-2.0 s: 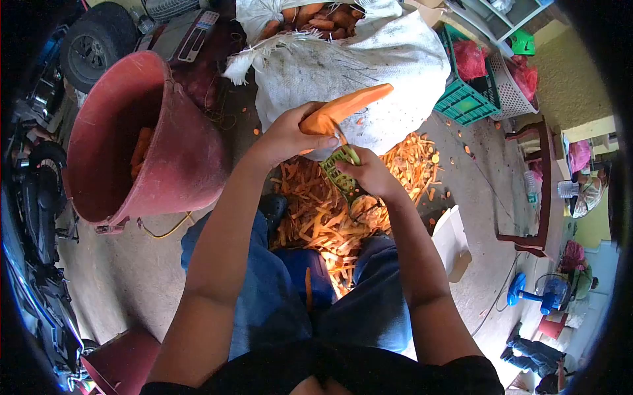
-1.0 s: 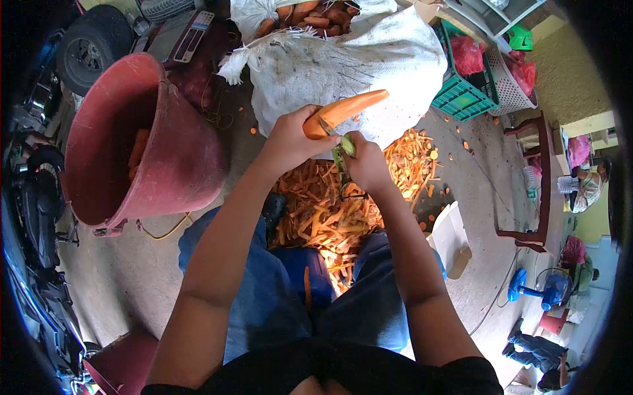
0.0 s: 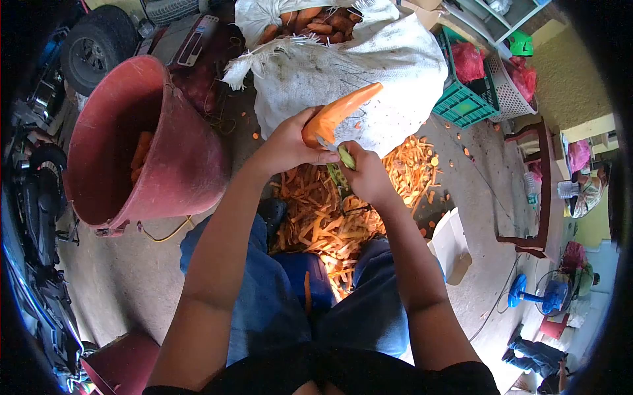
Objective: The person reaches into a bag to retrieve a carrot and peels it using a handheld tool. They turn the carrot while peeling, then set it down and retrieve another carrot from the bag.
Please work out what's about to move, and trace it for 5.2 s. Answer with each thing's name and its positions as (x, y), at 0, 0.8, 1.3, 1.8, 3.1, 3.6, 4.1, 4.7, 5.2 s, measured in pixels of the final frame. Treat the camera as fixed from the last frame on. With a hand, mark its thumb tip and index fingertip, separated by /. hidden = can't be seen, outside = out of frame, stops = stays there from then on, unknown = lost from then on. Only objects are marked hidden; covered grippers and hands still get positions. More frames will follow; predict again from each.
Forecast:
large peeled carrot: (338, 111) (349, 118) (348, 121) (334, 106) (341, 109) (345, 114) (314, 97) (343, 132) (339, 128)
green-handled knife: (338, 151) (344, 150) (339, 147) (334, 150) (340, 145) (339, 146) (348, 139) (333, 151) (330, 150)
green grater-peeler: (338, 180) (341, 178) (337, 185) (336, 180) (337, 177) (337, 179) (347, 186) (339, 197) (336, 194)
left hand: (336, 159)/(332, 115) (335, 152)/(334, 118) (336, 155)/(334, 120) (335, 154)/(328, 108) (339, 151)/(328, 111) (336, 149)/(329, 113) (310, 141)/(307, 108) (320, 168)/(331, 125) (318, 166)/(328, 125)
right hand: (341, 167)/(344, 151) (344, 162)/(347, 148) (333, 165)/(333, 164) (338, 166)/(339, 154) (341, 155)/(344, 152) (335, 159)/(335, 154) (335, 170)/(335, 168) (326, 182)/(322, 173) (322, 185)/(318, 176)

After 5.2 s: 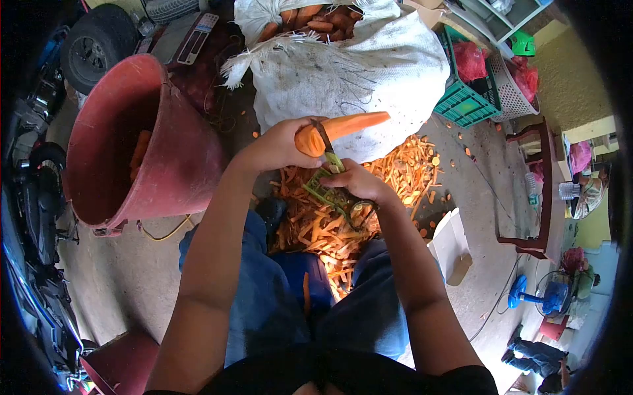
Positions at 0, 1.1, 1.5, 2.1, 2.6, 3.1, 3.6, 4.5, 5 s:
large peeled carrot: (339, 127) (356, 161) (382, 191) (351, 165) (369, 165) (323, 121) (345, 147) (341, 170) (307, 135)
green-handled knife: (329, 150) (430, 129) (481, 152) (415, 135) (478, 143) (406, 129) (389, 124) (375, 121) (359, 146)
green grater-peeler: (335, 195) (390, 130) (452, 142) (381, 135) (443, 134) (379, 141) (358, 140) (354, 146) (355, 173)
left hand: (317, 166)/(328, 124) (368, 184)/(366, 164) (364, 219)/(366, 183) (358, 192)/(356, 158) (364, 197)/(360, 165) (346, 151)/(338, 123) (322, 132)/(321, 117) (321, 184)/(320, 179) (308, 153)/(308, 131)
right hand: (321, 186)/(317, 176) (409, 121)/(412, 117) (468, 139)/(468, 141) (402, 121)/(405, 120) (463, 130)/(462, 128) (389, 127)/(388, 126) (360, 135)/(348, 135) (355, 136)/(353, 140) (355, 152)/(355, 145)

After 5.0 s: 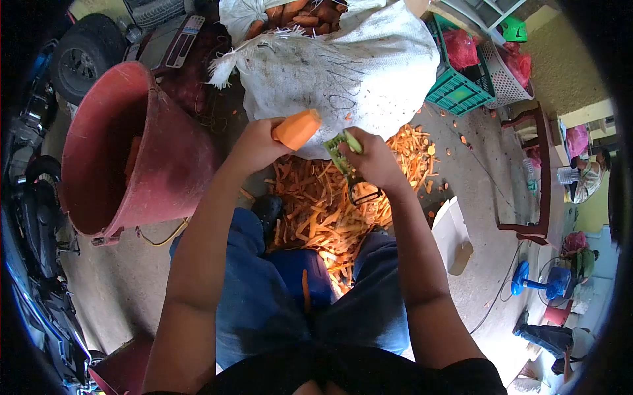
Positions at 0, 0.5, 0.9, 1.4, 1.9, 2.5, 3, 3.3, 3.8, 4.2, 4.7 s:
large peeled carrot: (296, 130) (310, 143) (348, 212) (81, 113) hidden hidden hidden hidden hidden hidden hidden
green-handled knife: (349, 138) (337, 142) (364, 136) (370, 127) (387, 119) (389, 116) (412, 110) (413, 107) (410, 102) (414, 103) (419, 108)
green grater-peeler: (346, 166) (342, 177) (358, 179) (370, 163) (390, 164) (394, 161) (410, 153) (411, 148) (408, 142) (411, 144) (416, 149)
left hand: (297, 148)/(297, 127) (308, 166)/(311, 145) (335, 211)/(343, 190) (92, 125)/(83, 115) (296, 44)/(300, 35) (330, 42)/(315, 42) (318, 31)/(312, 37) (320, 45)/(315, 48) (355, 42)/(345, 44) (352, 34)/(343, 39) (350, 46)/(342, 46)
right hand: (345, 145)/(345, 137) (342, 157)/(341, 146) (350, 147)/(353, 151) (371, 140)/(374, 140) (392, 140)/(393, 138) (398, 135)/(399, 135) (414, 130)/(415, 130) (416, 126)/(416, 126) (414, 121)/(414, 122) (417, 122)/(417, 123) (422, 125)/(423, 129)

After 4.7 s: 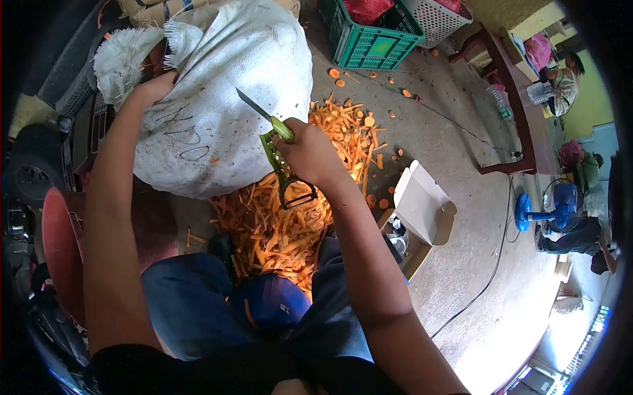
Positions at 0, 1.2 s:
green grater-peeler: (283, 169) (267, 163)
left hand: (189, 82)/(190, 81) (112, 175)/(121, 151)
right hand: (277, 138)/(287, 138) (258, 136)/(263, 136)

